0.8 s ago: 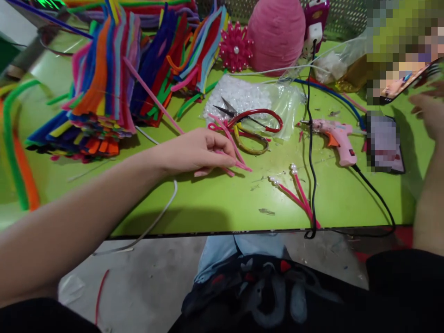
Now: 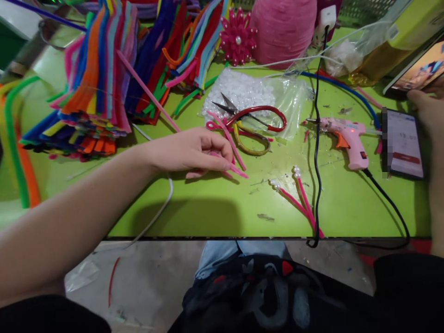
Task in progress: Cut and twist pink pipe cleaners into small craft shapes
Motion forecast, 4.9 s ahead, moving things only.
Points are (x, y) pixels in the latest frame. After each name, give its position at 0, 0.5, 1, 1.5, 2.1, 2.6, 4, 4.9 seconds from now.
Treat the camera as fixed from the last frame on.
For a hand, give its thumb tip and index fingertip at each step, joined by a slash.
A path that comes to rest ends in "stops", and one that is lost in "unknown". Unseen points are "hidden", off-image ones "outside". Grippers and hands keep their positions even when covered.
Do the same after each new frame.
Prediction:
folded light pink pipe cleaner: (230, 166) (231, 166) (246, 168) (246, 157) (246, 156) (239, 153) (239, 151) (236, 178)
left hand: (243, 176)/(225, 173) (240, 176)/(225, 173) (251, 172)/(240, 174) (256, 158)/(246, 164) (253, 155)/(249, 164) (245, 143)/(229, 156) (254, 154)/(248, 162) (248, 174)/(248, 180)

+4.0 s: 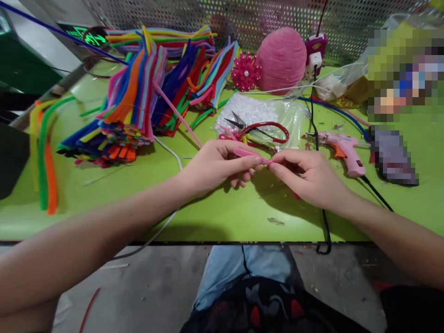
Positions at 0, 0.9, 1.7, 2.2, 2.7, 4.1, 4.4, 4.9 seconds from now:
folded light pink pipe cleaner: (251, 156) (248, 180) (247, 182) (249, 188) (249, 184) (256, 181) (258, 175) (259, 174)
left hand: (265, 158)/(259, 166) (260, 176)/(259, 183) (256, 178)/(254, 185) (255, 182)/(252, 189) (255, 184)/(250, 190) (266, 184)/(256, 188) (265, 177)/(256, 181) (262, 174)/(253, 179)
right hand: (270, 166)/(269, 175) (266, 180)/(269, 182) (265, 184)/(267, 187) (264, 188)/(269, 194) (264, 187)/(269, 192) (271, 184)/(273, 189) (271, 178)/(274, 184) (269, 178)/(273, 184)

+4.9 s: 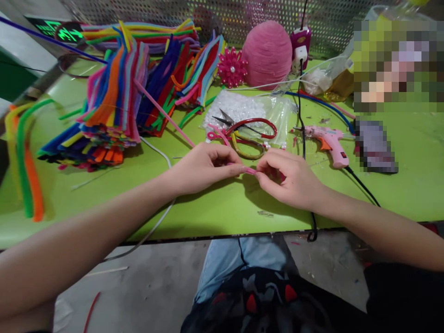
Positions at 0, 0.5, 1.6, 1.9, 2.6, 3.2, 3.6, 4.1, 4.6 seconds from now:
folded light pink pipe cleaner: (247, 170) (264, 151) (258, 163) (257, 162) hidden hidden hidden (259, 170) (259, 170)
hot pink pipe cleaner with small end loop: hidden (224, 143) (208, 123) (176, 57) (252, 162) (251, 164) (253, 162) (245, 148) (243, 135)
light pink pipe cleaner: hidden (229, 146) (207, 120) (232, 133) hidden hidden hidden (240, 163) (240, 163)
left hand: (250, 170)/(242, 175) (218, 122)/(211, 130) (194, 103)/(187, 108) (122, 37)/(131, 64) (255, 165)/(247, 167) (261, 164)/(243, 171) (262, 163)/(248, 165) (238, 147)/(227, 151) (216, 122)/(209, 129)
right hand: (257, 174)/(261, 179) (277, 155)/(280, 160) (270, 160)/(273, 165) (269, 155)/(270, 161) (256, 166)/(256, 171) (256, 166)/(254, 167) (256, 163)/(257, 165) (259, 157)/(260, 153) (266, 145)/(268, 144)

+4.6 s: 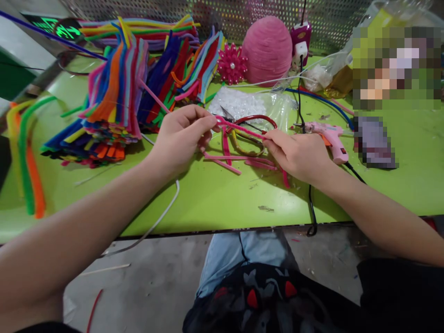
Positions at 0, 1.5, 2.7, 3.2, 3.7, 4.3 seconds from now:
hot pink pipe cleaner with small end loop: (243, 130) (261, 128) stops
light pink pipe cleaner: (234, 158) (245, 145) (243, 136) (242, 136) (239, 153) (252, 162)
left hand: (217, 118)/(209, 125) (232, 150)/(235, 149) (260, 161)/(252, 154) (264, 160)/(249, 162) (255, 167)/(251, 152) (251, 163)/(248, 174)
right hand: (266, 141)/(268, 141) (267, 142)/(261, 143) (246, 161)/(252, 158) (242, 164)/(247, 172) (256, 166)/(260, 174) (253, 162)/(255, 168)

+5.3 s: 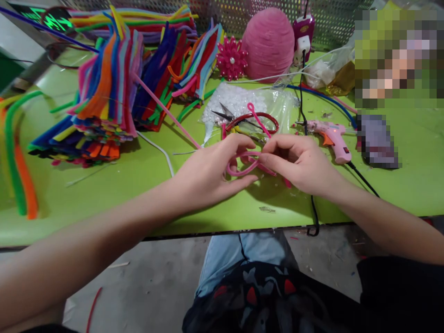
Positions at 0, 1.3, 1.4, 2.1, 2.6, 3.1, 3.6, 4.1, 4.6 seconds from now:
light pink pipe cleaner: (242, 165) (255, 163) (254, 163) (242, 165) (241, 160) (240, 163) (239, 163) (248, 166) (257, 169)
left hand: (253, 172)/(253, 159) (248, 167)/(254, 164) (248, 168)/(254, 164) (252, 163)/(254, 164) (260, 169)/(253, 178) (263, 172)/(255, 180) (260, 171)/(258, 177) (248, 174)/(255, 166) (250, 176)/(257, 177)
right hand: (255, 159)/(264, 167) (255, 164)/(262, 167) (255, 164)/(262, 167) (253, 161)/(265, 167) (259, 158)/(264, 167) (263, 164)/(263, 172) (263, 166)/(264, 174) (258, 168)/(267, 174) (253, 173)/(269, 174)

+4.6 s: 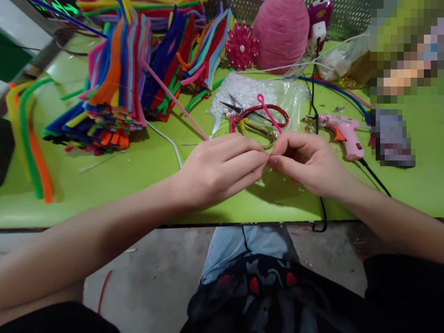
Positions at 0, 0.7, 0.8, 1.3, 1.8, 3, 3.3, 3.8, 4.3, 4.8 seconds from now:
light pink pipe cleaner: (268, 161) (245, 161) (245, 180) (245, 179) (244, 177) (246, 166) (247, 181) (244, 168) (240, 182) (253, 170)
left hand: (260, 168)/(267, 169) (261, 172)/(255, 181) (261, 177)/(253, 187) (259, 173)/(263, 171) (261, 170)/(250, 182) (259, 166)/(258, 171) (263, 176)/(253, 187) (257, 166)/(257, 172) (264, 179)/(250, 188) (259, 171)/(252, 171)
right hand: (264, 165)/(280, 167) (272, 172)/(280, 188) (268, 180)/(278, 195) (271, 171)/(282, 174) (270, 174)/(272, 184) (268, 169)/(279, 177) (272, 181)/(275, 191) (271, 166)/(268, 173) (270, 180)/(265, 183) (270, 165)/(271, 171)

